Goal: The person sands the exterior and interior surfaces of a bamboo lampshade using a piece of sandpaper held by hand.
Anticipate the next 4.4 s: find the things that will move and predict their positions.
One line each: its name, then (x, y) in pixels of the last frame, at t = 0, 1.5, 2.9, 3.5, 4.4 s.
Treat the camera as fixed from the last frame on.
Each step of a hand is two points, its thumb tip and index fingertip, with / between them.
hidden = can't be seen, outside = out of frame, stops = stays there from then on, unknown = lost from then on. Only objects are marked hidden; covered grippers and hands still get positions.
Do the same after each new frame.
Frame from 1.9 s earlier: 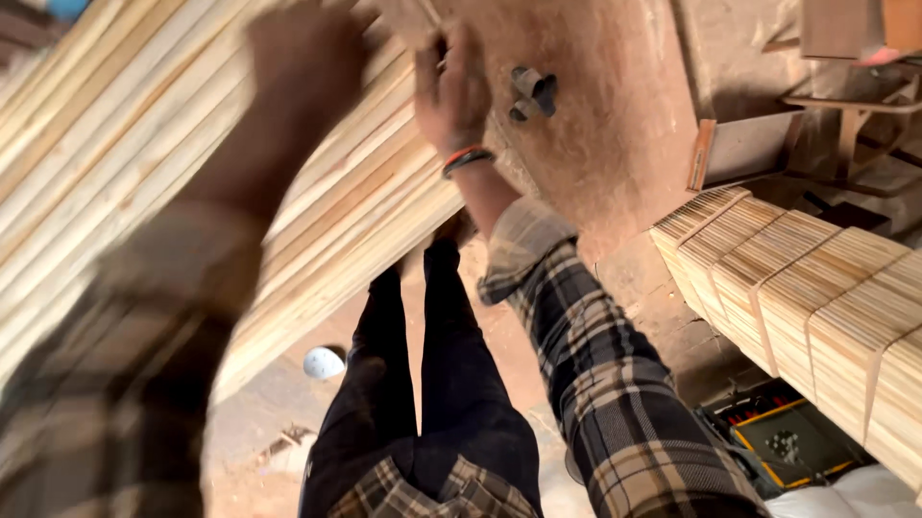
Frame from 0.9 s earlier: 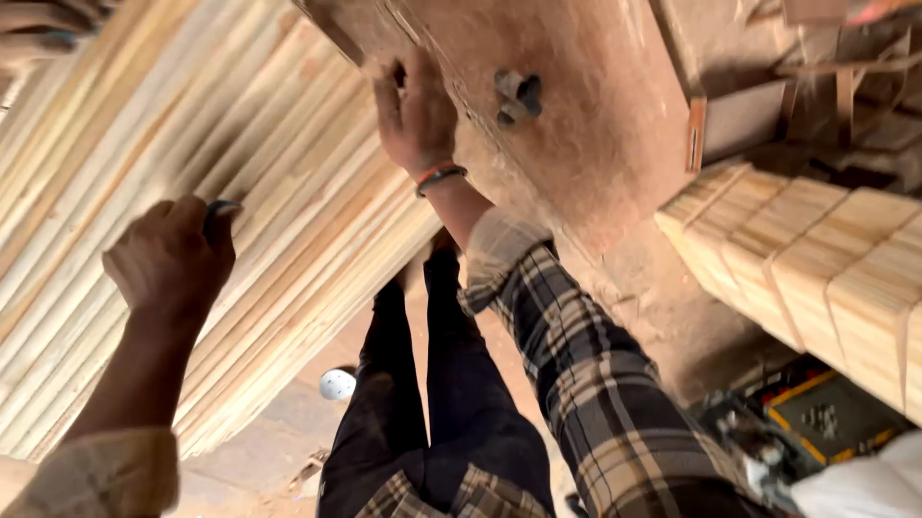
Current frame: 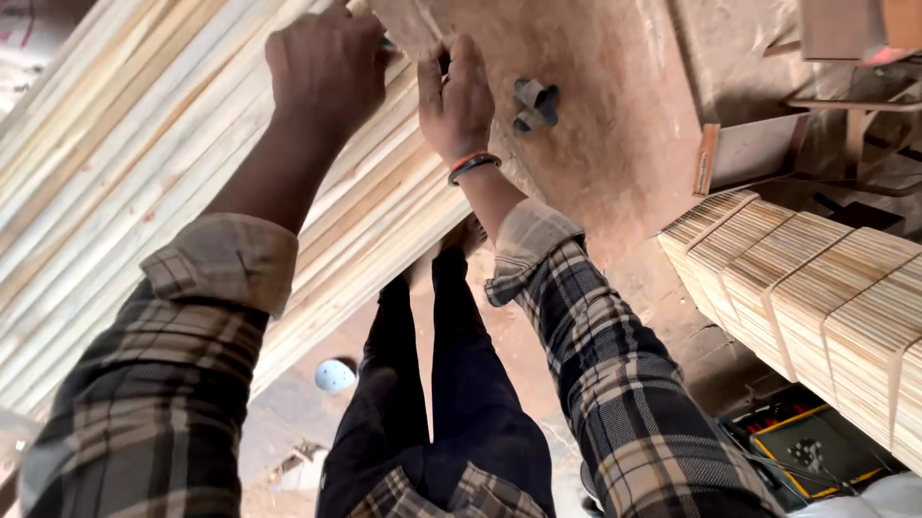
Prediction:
blue sandpaper: (386, 49) hidden (214, 189) (240, 191) (234, 176)
left hand: (379, 59)/(366, 54) (398, 43)/(386, 35) (233, 186)/(199, 198) (253, 182)/(239, 168) (246, 173)/(220, 190)
right hand: (424, 52)/(441, 60) (425, 56)/(438, 58) (415, 54)/(425, 64) (410, 57)/(418, 71) (414, 56)/(423, 74)

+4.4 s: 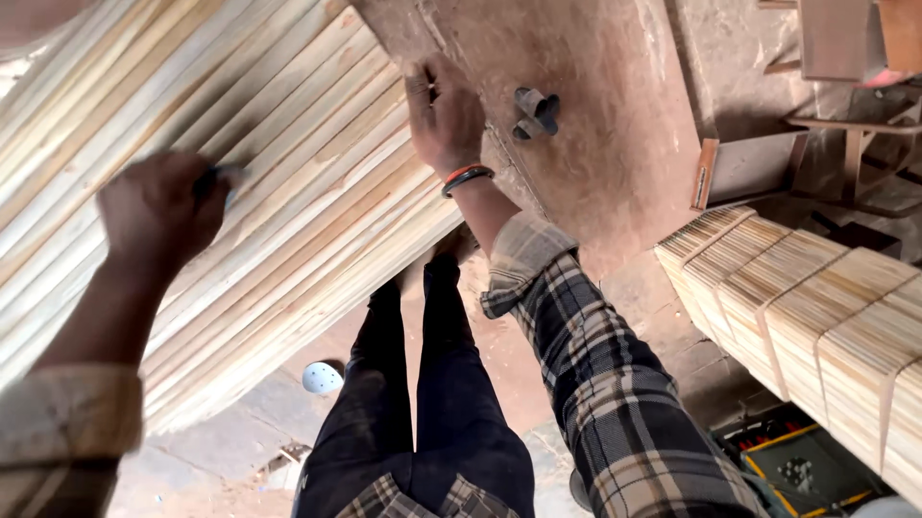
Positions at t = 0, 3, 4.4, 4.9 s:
blue sandpaper: (219, 177) hidden (227, 183) (241, 144)

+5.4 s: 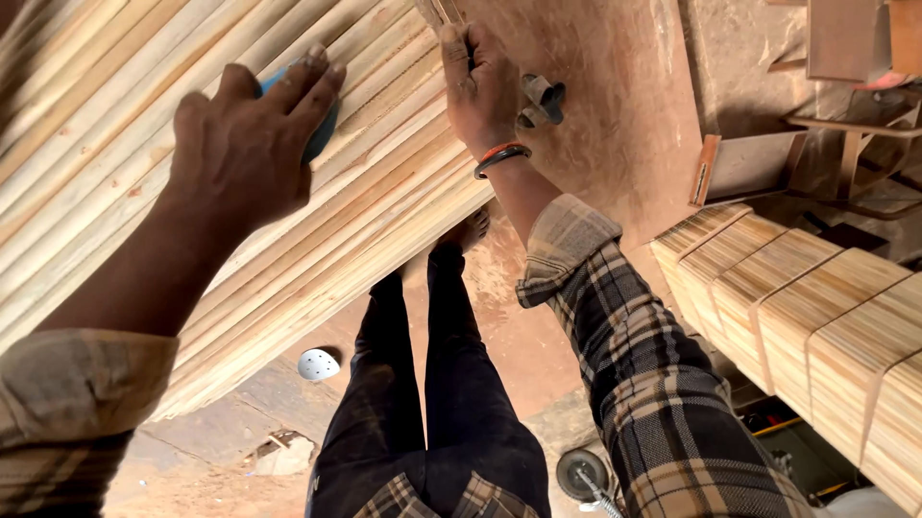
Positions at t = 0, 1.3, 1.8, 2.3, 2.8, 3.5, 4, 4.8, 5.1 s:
blue sandpaper: (303, 108) (390, 52) (389, 50) (402, 51) (395, 53) (367, 109) (353, 131) (391, 48) (298, 142)
left hand: (293, 157)/(332, 69) (358, 74)/(391, 21) (343, 81)/(386, 20) (356, 71)/(395, 19) (364, 72)/(400, 12) (360, 120)/(384, 60) (335, 134)/(360, 59) (361, 70)/(392, 5) (306, 153)/(319, 76)
right hand: (447, 30)/(462, 63) (443, 29)/(455, 51) (438, 31)/(451, 50) (437, 31)/(452, 43) (440, 29)/(453, 39) (443, 36)/(457, 51) (437, 30)/(451, 51) (432, 29)/(446, 46) (441, 30)/(453, 56)

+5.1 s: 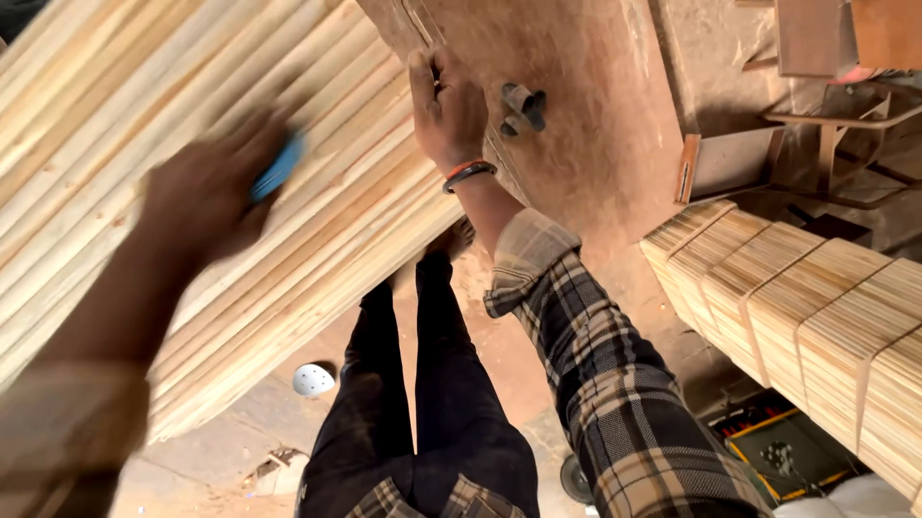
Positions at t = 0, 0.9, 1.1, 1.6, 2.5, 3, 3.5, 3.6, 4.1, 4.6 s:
blue sandpaper: (279, 165) (401, 84) (352, 148) (352, 125) (374, 136) (351, 167) (351, 159) (379, 115) (365, 121) (348, 134)
left hand: (288, 175)/(296, 103) (373, 107)/(406, 49) (339, 158)/(363, 87) (355, 136)/(365, 73) (350, 141)/(385, 85) (339, 169)/(369, 111) (356, 169)/(369, 99) (378, 136)/(391, 73) (366, 138)/(383, 76) (350, 154)/(362, 84)
right hand: (412, 55)/(425, 77) (429, 51)/(435, 73) (427, 51)/(434, 70) (435, 51)/(434, 76) (428, 52)/(431, 70) (449, 51)/(433, 72) (454, 54)/(441, 76) (453, 53)/(439, 65) (448, 56)/(435, 76) (437, 51)/(432, 64)

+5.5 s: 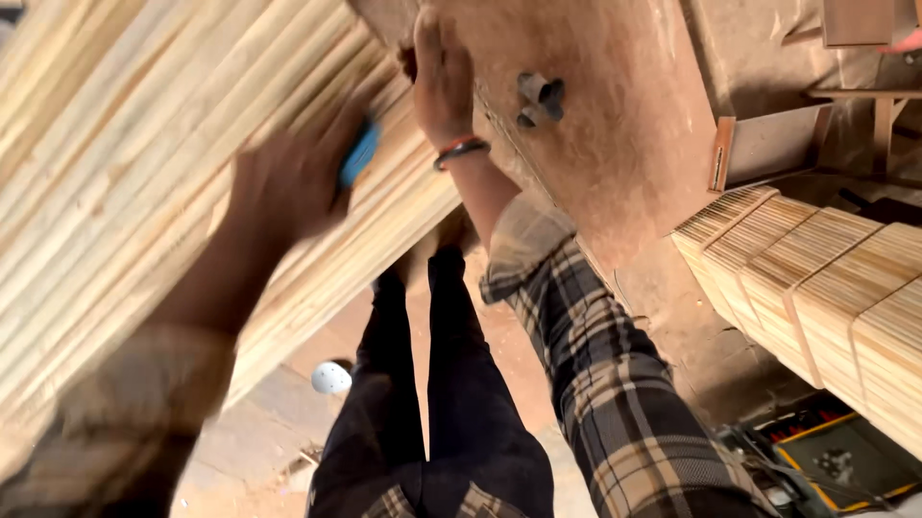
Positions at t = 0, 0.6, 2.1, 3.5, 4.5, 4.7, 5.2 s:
blue sandpaper: (359, 151) (327, 181) (351, 120) (381, 303) (315, 138) stops
left hand: (337, 159)/(357, 76) (317, 192)/(331, 111) (334, 138)/(367, 73) (373, 335)/(361, 267) (289, 171)/(276, 134) (336, 151)/(283, 133) (333, 117)/(299, 128)
right hand: (422, 8)/(406, 37) (431, 19)/(413, 50) (425, 22)/(410, 52) (381, 309)/(385, 281) (424, 79)/(424, 83) stops

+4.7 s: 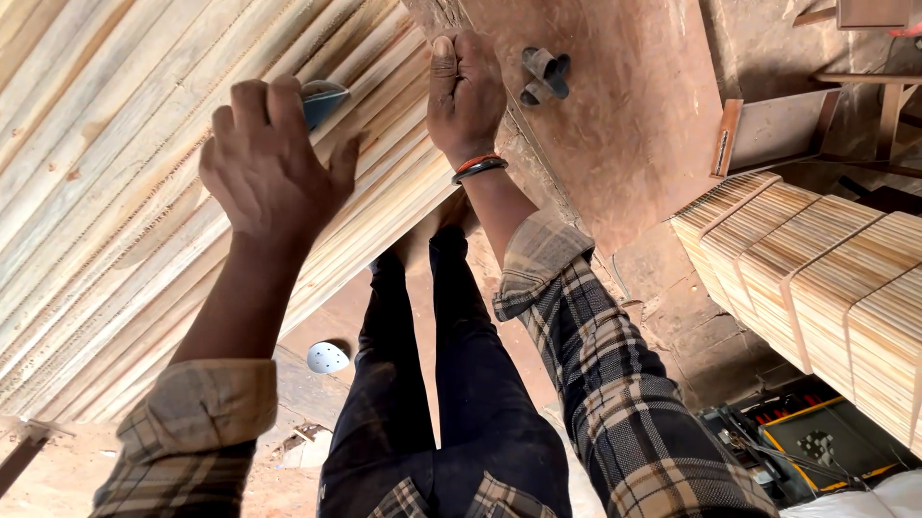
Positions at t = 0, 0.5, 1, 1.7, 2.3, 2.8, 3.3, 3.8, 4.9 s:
blue sandpaper: (321, 102) (323, 105) (331, 112) (333, 114) (316, 85) (327, 49) (358, 34) (353, 47) outside
left hand: (345, 121)/(286, 98) (342, 81)/(304, 92) (333, 92)/(316, 111) (342, 83)/(331, 118) (357, 76)/(309, 41) (362, 60)/(322, 23) (381, 58)/outside (377, 62)/(324, 17) outside
right hand: (443, 40)/(439, 46) (440, 42)/(437, 48) (437, 45)/(437, 45) (427, 51)/(436, 43) (437, 50)/(444, 42) (434, 53)/(439, 43) stops

